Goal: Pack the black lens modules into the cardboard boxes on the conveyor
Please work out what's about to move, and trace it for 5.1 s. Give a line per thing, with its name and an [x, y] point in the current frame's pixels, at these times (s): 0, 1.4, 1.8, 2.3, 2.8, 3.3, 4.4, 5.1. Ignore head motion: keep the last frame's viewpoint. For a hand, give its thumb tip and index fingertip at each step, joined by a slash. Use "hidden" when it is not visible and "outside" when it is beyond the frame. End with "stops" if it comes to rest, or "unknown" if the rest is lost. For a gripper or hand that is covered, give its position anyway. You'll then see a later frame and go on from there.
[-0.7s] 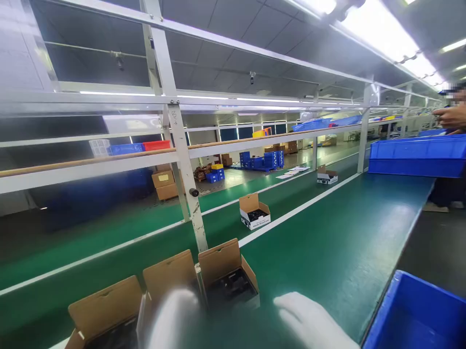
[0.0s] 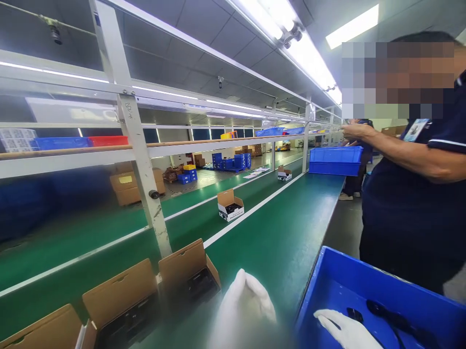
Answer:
black lens module with cable: hidden outside outside [343, 318] [233, 287] hidden hidden [183, 293]
left hand: [245, 269]/[262, 296] [238, 274]/[236, 284] [251, 271]/[244, 303] [261, 288]/[259, 324] [224, 290]/[231, 267] [130, 289]/[142, 304] [145, 290]/[160, 277] [180, 323]/[199, 340]
right hand: [322, 320]/[316, 317] [375, 338]/[386, 348] [367, 340]/[376, 348] [345, 296]/[354, 314] [257, 304]/[262, 322] [156, 199]/[161, 192] [169, 313]/[162, 302] [189, 303]/[179, 286]

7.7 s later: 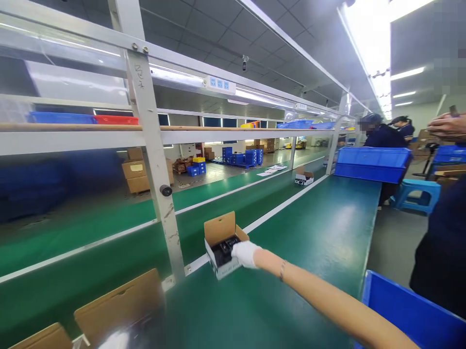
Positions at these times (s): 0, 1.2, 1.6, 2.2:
open cardboard box with black tray: [226, 246] [262, 214] stops
right hand: [240, 265]/[237, 262] outside outside outside

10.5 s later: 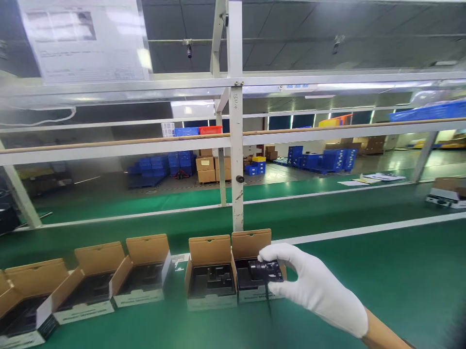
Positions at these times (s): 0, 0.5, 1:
black lens module with cable: [267, 270] [263, 258] [256, 261]
right hand: [274, 284]/[263, 261] [273, 256]/[266, 254] [260, 267]/[252, 252]

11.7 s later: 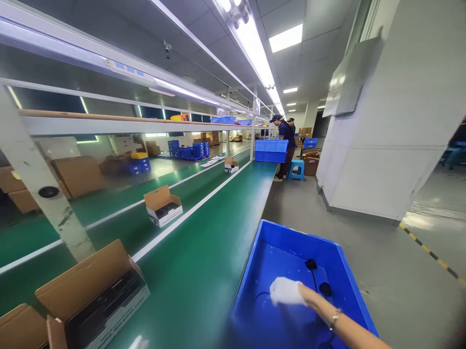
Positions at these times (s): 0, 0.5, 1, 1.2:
black lens module with cable: hidden [256, 259] outside outside

